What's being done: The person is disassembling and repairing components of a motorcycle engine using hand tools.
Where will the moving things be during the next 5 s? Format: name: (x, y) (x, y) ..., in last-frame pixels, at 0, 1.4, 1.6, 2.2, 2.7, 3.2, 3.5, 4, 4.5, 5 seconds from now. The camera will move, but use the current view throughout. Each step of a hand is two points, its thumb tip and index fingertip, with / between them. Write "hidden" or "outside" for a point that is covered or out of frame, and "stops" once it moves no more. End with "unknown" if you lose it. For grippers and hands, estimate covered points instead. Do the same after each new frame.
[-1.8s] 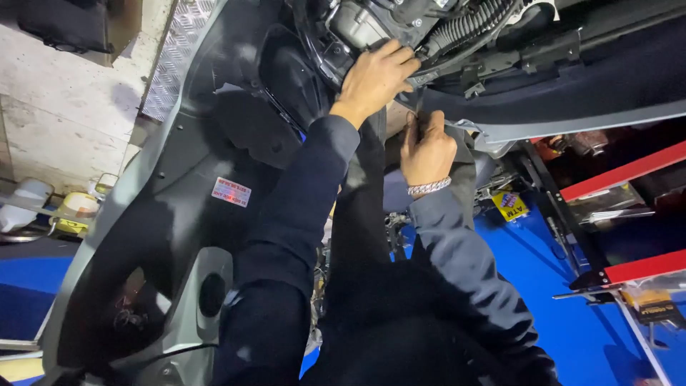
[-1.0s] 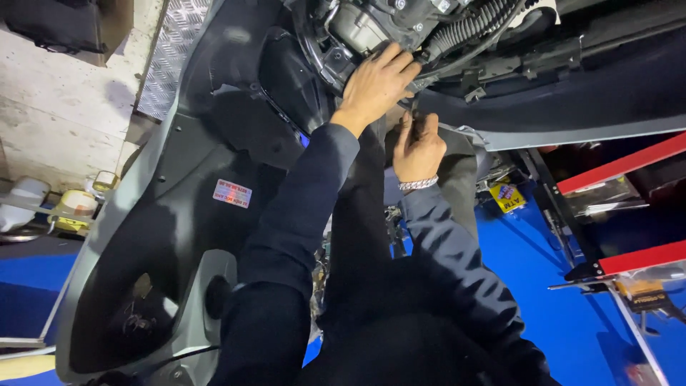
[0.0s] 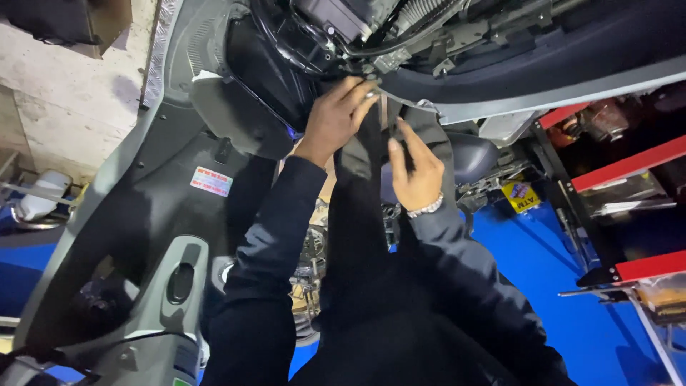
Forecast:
small silver wrench: (370, 93) (351, 73) hidden hidden hidden hidden hidden (367, 83) (363, 83) hidden
left hand: (376, 95)/(374, 83) (366, 89)/(357, 96) (371, 90)/(372, 100) (374, 92)/(378, 99) (382, 86)/(378, 88) (429, 65)/(414, 67) (350, 92)/(348, 89) (357, 99)/(353, 94) (351, 93)/(346, 97) (373, 92)/(369, 99)
right hand: (393, 139)/(399, 120) (411, 144)/(411, 141) (412, 145)/(410, 135) (420, 144)/(417, 134) (417, 141)/(417, 144) (428, 140)/(428, 138) (427, 139)/(428, 135) (419, 140)/(418, 138) (415, 144)/(414, 143) (411, 137)/(411, 135)

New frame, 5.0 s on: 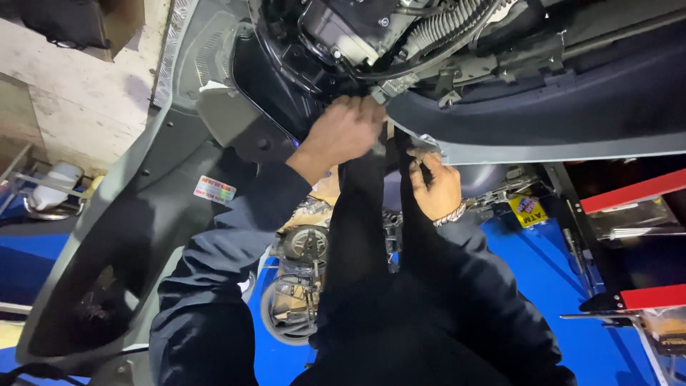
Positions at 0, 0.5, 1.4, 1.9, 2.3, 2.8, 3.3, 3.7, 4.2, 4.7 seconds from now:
small silver wrench: hidden hidden (381, 84) (367, 89) (355, 92) (356, 97) (360, 121) (363, 141) (367, 166) (369, 154)
left hand: (375, 118)/(370, 123) (406, 95)/(402, 113) (389, 101)/(386, 114) (387, 75)/(394, 87) (370, 114)/(364, 128) (367, 115)/(358, 132) (389, 103)/(385, 110) (374, 87)/(372, 93) (367, 136)/(357, 123) (379, 149)/(385, 127)
right hand: (412, 163)/(412, 161) (411, 159)/(405, 146) (416, 168)/(411, 157) (419, 170)/(415, 159) (418, 176)/(414, 163) (420, 176)/(420, 167) (415, 177)/(413, 166) (409, 173)/(408, 166) (372, 193)/(369, 171) (369, 179)/(372, 164)

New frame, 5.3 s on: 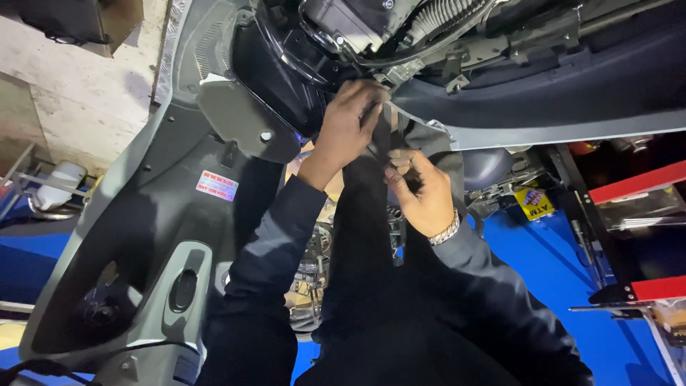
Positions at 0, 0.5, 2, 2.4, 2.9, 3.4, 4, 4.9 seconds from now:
small silver wrench: (377, 102) (380, 86) (377, 87) (367, 90) (343, 140) (445, 74) (414, 72) hidden
left hand: (384, 102)/(388, 97) (388, 100)/(390, 92) (385, 99)/(384, 93) (376, 108)/(380, 103) (334, 146)/(329, 139) (392, 82)/(378, 51) (388, 70)/(377, 52) (373, 64)/(378, 57)
right hand: (390, 165)/(390, 159) (398, 166)/(398, 157) (394, 164)/(393, 157) (395, 164)/(393, 157) (362, 153)/(360, 94) (492, 74)/(491, 68) (471, 74)/(448, 58) (401, 85)/(386, 80)

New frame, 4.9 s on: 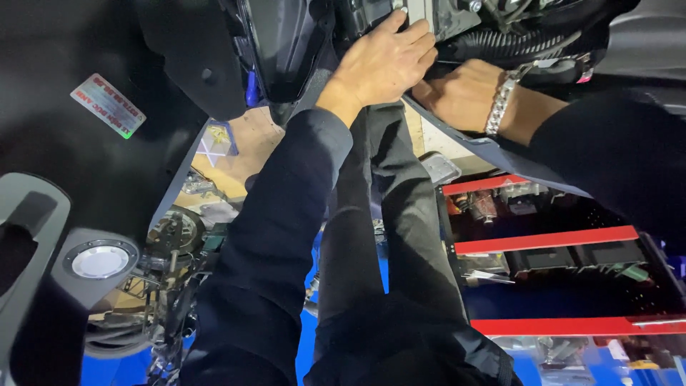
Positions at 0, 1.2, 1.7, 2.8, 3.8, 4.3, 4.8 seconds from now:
small silver wrench: hidden hidden hidden (478, 90) (404, 88) (415, 79) (413, 88)
left hand: (414, 61)/(422, 57) (411, 63)/(424, 55) (414, 65)/(415, 60) (457, 105)/(460, 65) (400, 98)/(413, 86) (417, 93)/(430, 88) (401, 94)/(397, 89)
right hand: (429, 96)/(416, 84) (466, 102)/(475, 103) (445, 94)/(453, 97) (481, 94)/(493, 61) unknown

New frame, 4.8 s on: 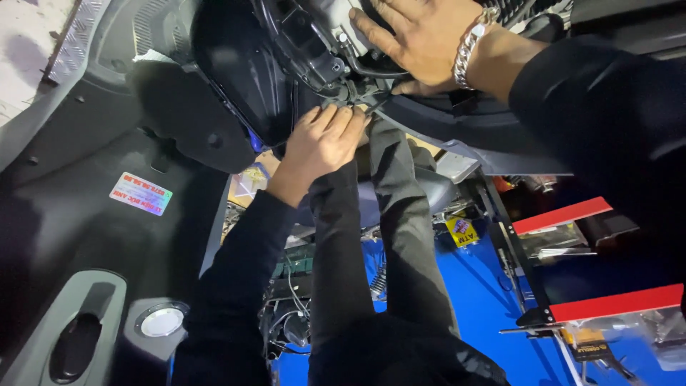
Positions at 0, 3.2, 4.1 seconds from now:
small silver wrench: (374, 107) (354, 103) (386, 108)
left hand: (364, 117)/(360, 112) (337, 109)/(320, 112) (373, 125)/(386, 119)

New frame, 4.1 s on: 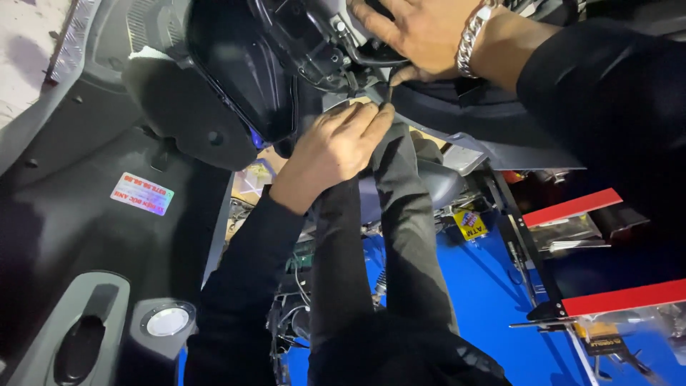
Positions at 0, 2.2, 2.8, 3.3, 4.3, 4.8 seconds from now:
small silver wrench: (388, 96) (338, 104) (387, 109) (382, 111) (355, 92) (333, 125)
left hand: (374, 115)/(388, 109) (330, 115)/(341, 104) (387, 116)/(389, 108) (383, 116)/(383, 108) (331, 102)/(336, 92) (324, 143)/(328, 128)

